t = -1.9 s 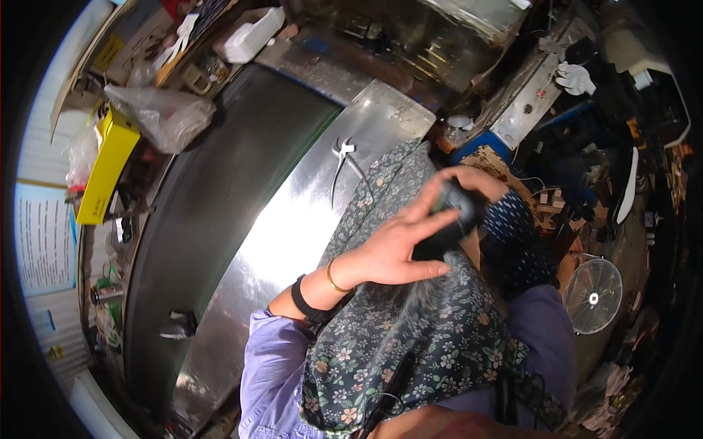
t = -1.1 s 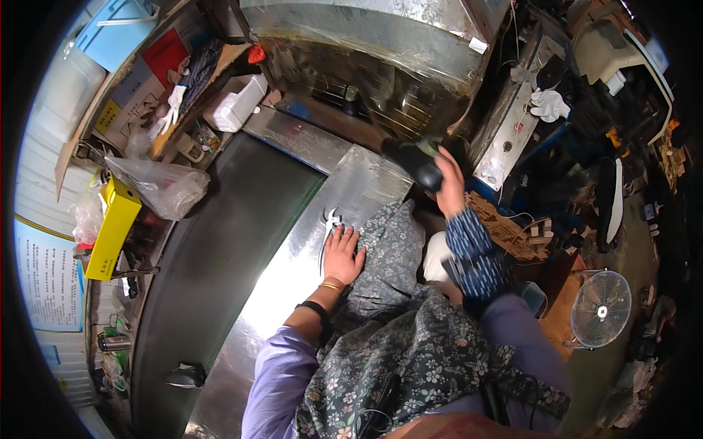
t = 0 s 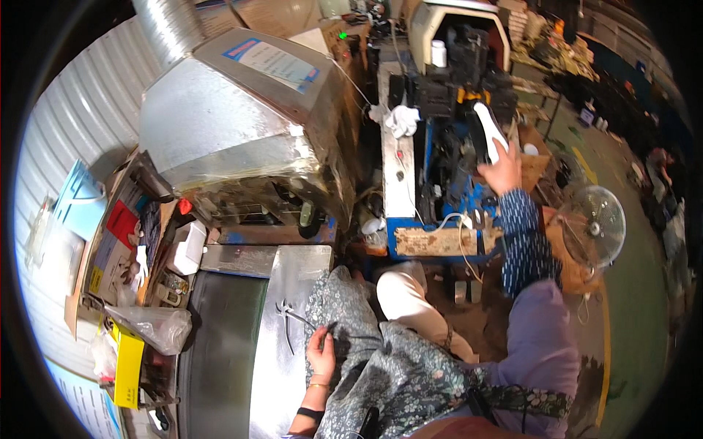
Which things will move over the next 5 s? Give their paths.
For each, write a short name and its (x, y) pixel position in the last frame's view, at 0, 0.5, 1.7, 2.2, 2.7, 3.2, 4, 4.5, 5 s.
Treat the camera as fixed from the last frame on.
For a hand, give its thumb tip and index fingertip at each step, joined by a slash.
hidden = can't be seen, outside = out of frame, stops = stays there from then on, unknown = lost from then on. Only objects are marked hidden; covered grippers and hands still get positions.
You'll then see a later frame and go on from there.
black shoe with white insole: (488, 134) (326, 313) (286, 227) stops
black shoe with white insole: outside outside outside outside outside outside (222, 383) (320, 337) (336, 329)
left hand: (329, 336)/(325, 330) (292, 295)/(313, 282) (327, 363)/(323, 356) (344, 342)/(338, 330) (249, 429)/(241, 434) (223, 433)/(227, 437) (234, 387)/(238, 399) (341, 314)/(313, 293) (345, 302)/(325, 287)
right hand: (485, 169)/(496, 141) (368, 331)/(364, 279) (331, 356)/(325, 354) (347, 353)/(341, 350) (341, 348)/(335, 347) (336, 348)/(331, 346) (308, 346)/(300, 337) (328, 286)/(326, 285) (334, 293)/(326, 284)

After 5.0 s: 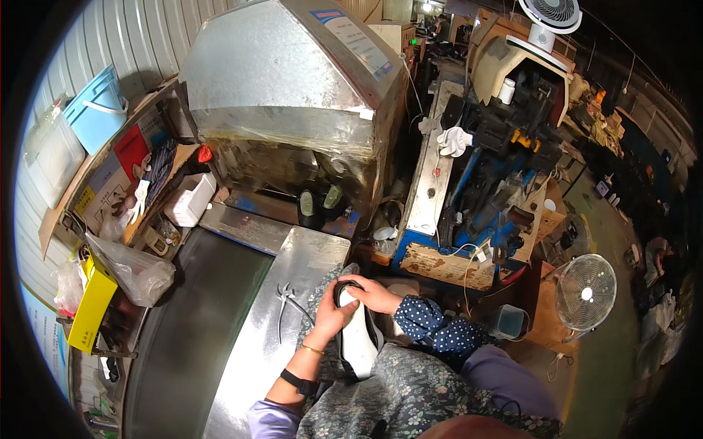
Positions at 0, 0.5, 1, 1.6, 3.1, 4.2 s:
black shoe with white insole: (357, 329) (357, 332) (354, 334) (357, 332) (334, 328) (530, 172)
left hand: (358, 302)/(338, 281) (360, 303)/(342, 280) (346, 303)/(337, 289) (349, 303)/(338, 292) (302, 311)/(323, 312) (361, 346)/(359, 335)
right hand: (348, 290)/(341, 279) (356, 291)/(352, 279) (376, 309)/(369, 313) (375, 308)/(372, 319) (349, 321)/(345, 311) (526, 193)/(532, 170)

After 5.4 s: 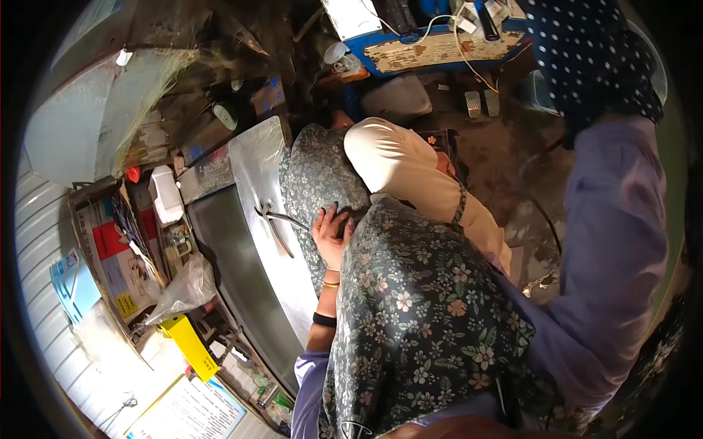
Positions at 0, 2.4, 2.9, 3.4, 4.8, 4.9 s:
black shoe with white insole: hidden hidden hidden hidden (231, 150) (216, 140)
left hand: (349, 220)/(342, 208) (426, 222)/(431, 192) (397, 254)/(405, 238) (345, 222)/(352, 203) (287, 246)/(277, 241) (287, 246)/(277, 240)

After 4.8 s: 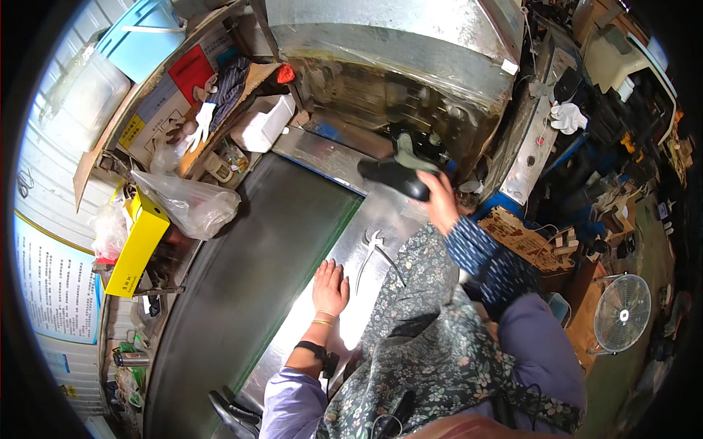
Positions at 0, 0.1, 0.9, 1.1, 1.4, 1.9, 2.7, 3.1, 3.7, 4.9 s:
black shoe with white insole: (398, 173) (386, 152) (370, 143) stops
black shoe with white insole: (236, 415) (236, 415) (236, 415) (236, 415) (236, 415) (236, 415) (241, 411) (244, 385) (463, 306) (438, 305)
left hand: (345, 281)/(339, 268) (345, 280)/(340, 267) (342, 279)/(337, 264) (341, 275)/(337, 262) (338, 276)/(333, 265) (351, 291)/(347, 278) (266, 385)/(266, 395) (254, 386)/(240, 391) (455, 326)/(448, 276) (438, 274)/(433, 255)
right hand: (427, 172)/(422, 168) (390, 167)/(395, 157) (432, 314)/(435, 308) (442, 316)/(447, 312) (436, 300)/(438, 305) (459, 300)/(459, 302) (453, 294)/(452, 301) (454, 295)/(454, 302) (482, 268)/(484, 249) (447, 293)/(445, 292)

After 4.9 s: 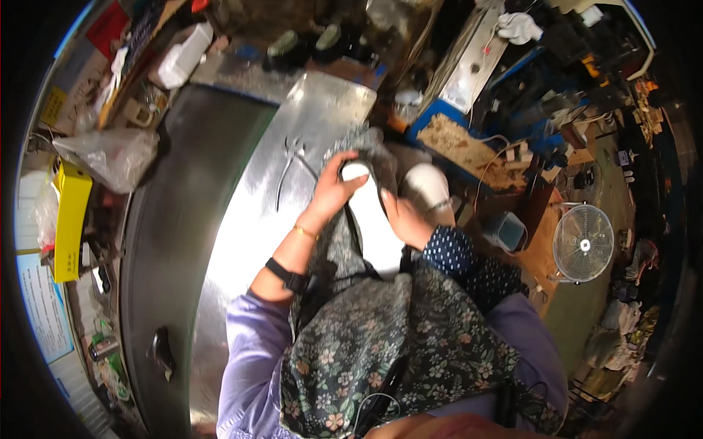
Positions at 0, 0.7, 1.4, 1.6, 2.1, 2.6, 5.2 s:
black shoe with white insole: (371, 217) (374, 210) (363, 205) (368, 210) (366, 225) (414, 181) hidden
left hand: (365, 180)/(357, 159) (336, 155)/(349, 145) (331, 189)/(339, 181) (355, 163)/(340, 156) (347, 190)/(334, 165) (352, 194)/(345, 171) (180, 330)/(172, 328)
right hand: (378, 201)/(379, 203) (386, 205)/(384, 187) (376, 196)/(382, 176) (379, 171)/(377, 168) (369, 200)/(366, 178) (444, 225)/(441, 176) (435, 201)/(428, 188)

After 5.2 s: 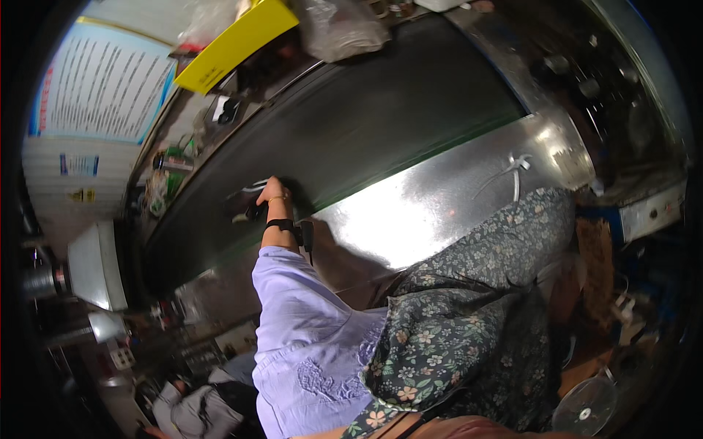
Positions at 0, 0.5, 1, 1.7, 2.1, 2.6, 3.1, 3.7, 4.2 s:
black shoe with white insole: (255, 201) (401, 169) (565, 293) (565, 280) (562, 266) (566, 259) (564, 256) (568, 271) (517, 293)
left hand: (278, 201)/(270, 193) (378, 230)/(382, 203) (545, 242)/(552, 194) (547, 227)/(548, 195) (547, 221)/(548, 203) (549, 218)/(547, 199) (534, 194)/(534, 201) (515, 278)/(523, 238) (479, 296)/(492, 275)
right hand: (560, 284)/(564, 269) (544, 191)/(546, 167) (564, 215)/(564, 205) (559, 222)/(564, 209) (560, 253)/(539, 249) (550, 237)/(533, 242) (534, 249)/(541, 245) (558, 243)/(578, 234) (466, 172)/(488, 171)

